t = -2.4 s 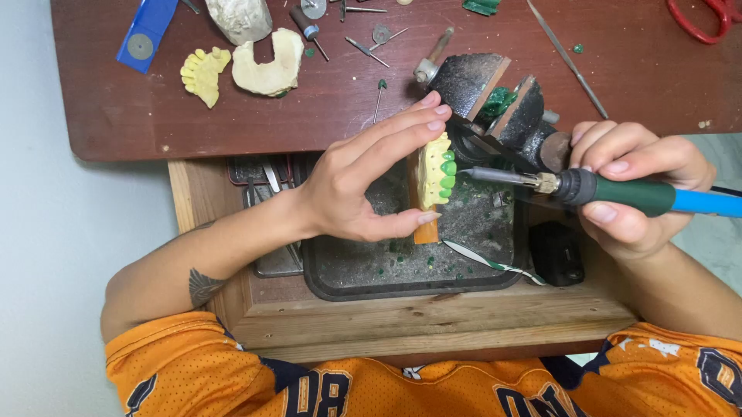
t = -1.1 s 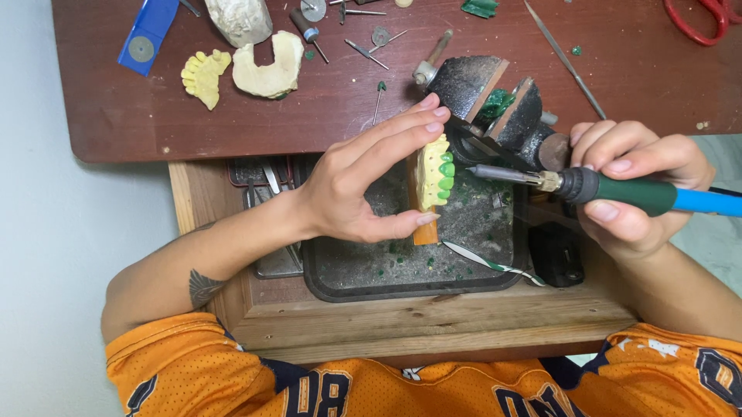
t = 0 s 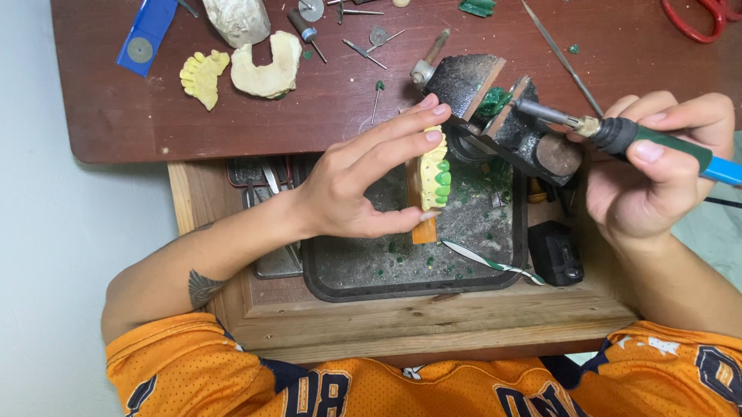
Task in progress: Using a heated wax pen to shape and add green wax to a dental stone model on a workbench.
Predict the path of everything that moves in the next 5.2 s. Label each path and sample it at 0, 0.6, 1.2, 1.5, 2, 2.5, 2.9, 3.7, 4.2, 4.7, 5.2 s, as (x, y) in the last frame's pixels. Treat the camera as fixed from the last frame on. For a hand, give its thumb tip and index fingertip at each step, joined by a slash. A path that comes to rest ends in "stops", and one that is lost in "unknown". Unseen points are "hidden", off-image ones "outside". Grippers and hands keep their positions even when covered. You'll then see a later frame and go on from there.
blue and green heated wax pen: (635, 141) (636, 144) (608, 187) (601, 190) (599, 189) (600, 189) (597, 191) (617, 180) (644, 145) stops
right hand: (645, 145)/(668, 122) (644, 151)/(667, 128) (598, 201)/(622, 169) (588, 205)/(615, 174) (588, 204)/(615, 174) (589, 205)/(616, 174) (586, 207)/(613, 176) (610, 196)/(635, 162) (652, 159)/(665, 125) (653, 150)/(667, 119) (650, 146)/(668, 121)

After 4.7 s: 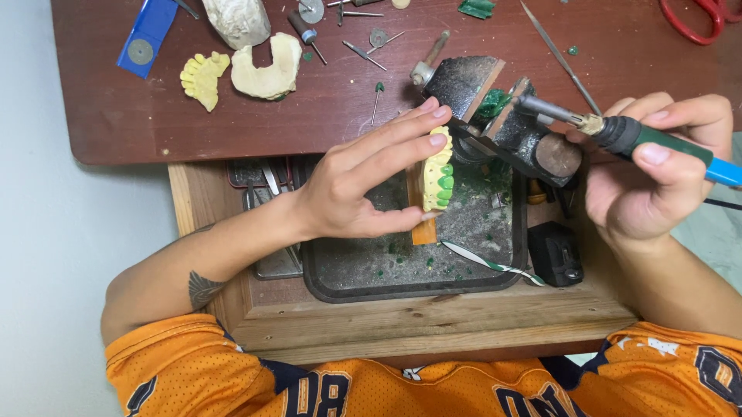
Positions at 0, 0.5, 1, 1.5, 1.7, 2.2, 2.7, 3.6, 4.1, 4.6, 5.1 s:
yellow dental model with green wax teeth: (437, 170) (437, 170) (437, 170) (437, 169) (437, 169) (437, 169) (437, 168) (437, 169) (435, 169) (410, 135) (412, 115)
blue and green heated wax pen: (640, 140) (639, 140) (641, 141) (610, 188) (602, 191) (601, 191) (604, 190) (601, 191) (611, 181) (645, 159) (648, 144)
left hand: (425, 207)/(442, 141) (426, 207)/(440, 142) (426, 209)/(442, 140) (426, 209)/(442, 140) (426, 208)/(439, 139) (425, 208)/(441, 138) (426, 208)/(442, 138) (425, 208)/(441, 138) (424, 210)/(439, 139) (373, 157)/(439, 120) (367, 108)/(410, 85)
right hand: (651, 149)/(666, 119) (648, 145)/(666, 120) (652, 145)/(667, 120) (609, 204)/(624, 171) (595, 205)/(615, 175) (595, 205)/(615, 175) (599, 204)/(617, 173) (596, 206)/(616, 175) (606, 198)/(628, 163) (648, 173)/(665, 139) (655, 150)/(673, 121)

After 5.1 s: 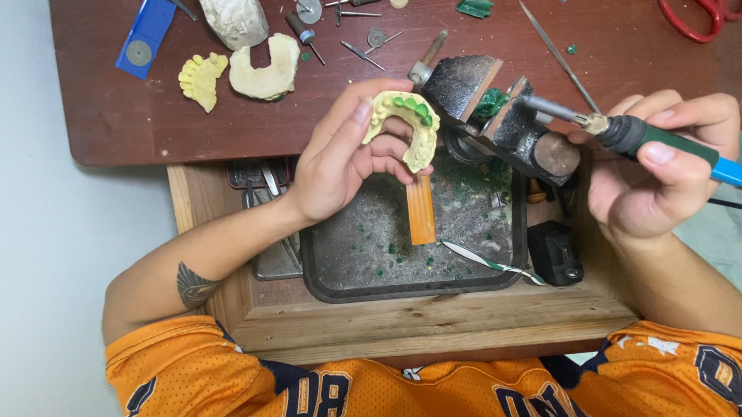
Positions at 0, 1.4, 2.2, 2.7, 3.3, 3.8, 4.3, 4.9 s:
yellow dental model with green wax teeth: (409, 115) (432, 148) (442, 163) stops
blue and green heated wax pen: (645, 141) (639, 139) (637, 140) (602, 181) stops
left hand: (364, 108)/(406, 84) (410, 203)/(416, 110) (428, 209)/(434, 127) (427, 210)/(436, 127) stops
right hand: (652, 147)/(670, 119) (649, 145)/(667, 119) (649, 146)/(665, 121) (595, 195)/(615, 164) (583, 197)/(606, 166) stops

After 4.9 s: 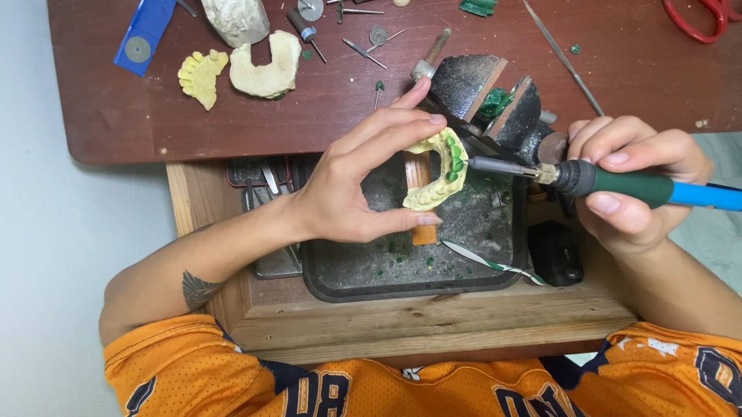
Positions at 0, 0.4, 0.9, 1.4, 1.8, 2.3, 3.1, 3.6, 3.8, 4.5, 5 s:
blue and green heated wax pen: (604, 182) (602, 180) (600, 179) (623, 169) (648, 158) (645, 148) (648, 147) (646, 145) (646, 145) (602, 188) (597, 189)
right hand: (592, 199)/(618, 168) (594, 199)/(618, 168) (588, 197)/(615, 166) (620, 190)/(641, 150) (654, 169)/(668, 138) (652, 156)/(673, 131) (654, 152)/(675, 125) (655, 151)/(677, 125) (654, 152)/(675, 126) (585, 206)/(615, 175) (580, 206)/(610, 173)

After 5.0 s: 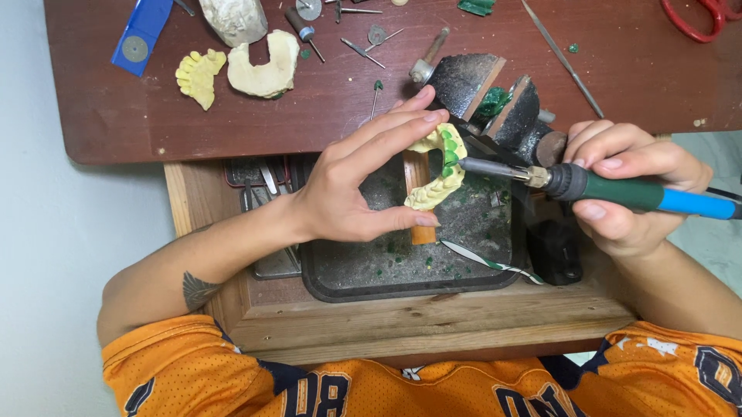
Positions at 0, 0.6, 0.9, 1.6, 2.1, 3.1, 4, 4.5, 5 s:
blue and green heated wax pen: (595, 188) (596, 186) (594, 187) (597, 187) (593, 187) (596, 188) (600, 187) (631, 169) (655, 145)
right hand: (578, 205)/(608, 172) (578, 205)/(608, 171) (577, 207)/(604, 171) (580, 207)/(608, 174) (574, 207)/(605, 174) (580, 204)/(611, 174) (587, 205)/(618, 174) (612, 194)/(654, 148) (663, 154)/(682, 126)

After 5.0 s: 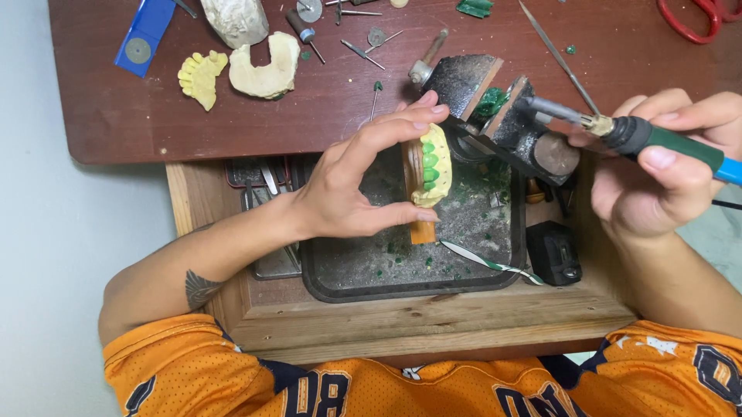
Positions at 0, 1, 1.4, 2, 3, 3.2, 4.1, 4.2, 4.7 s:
blue and green heated wax pen: (650, 141) (639, 140) (646, 143) (588, 191) stops
left hand: (432, 215)/(423, 132) (435, 220)/(437, 129) (436, 220)/(435, 125) stops
right hand: (659, 150)/(677, 122) (646, 148)/(671, 122) (655, 152)/(678, 123) (569, 210)/(604, 173) (566, 207)/(601, 173) (565, 212)/(598, 176) (564, 207)/(598, 175) stops

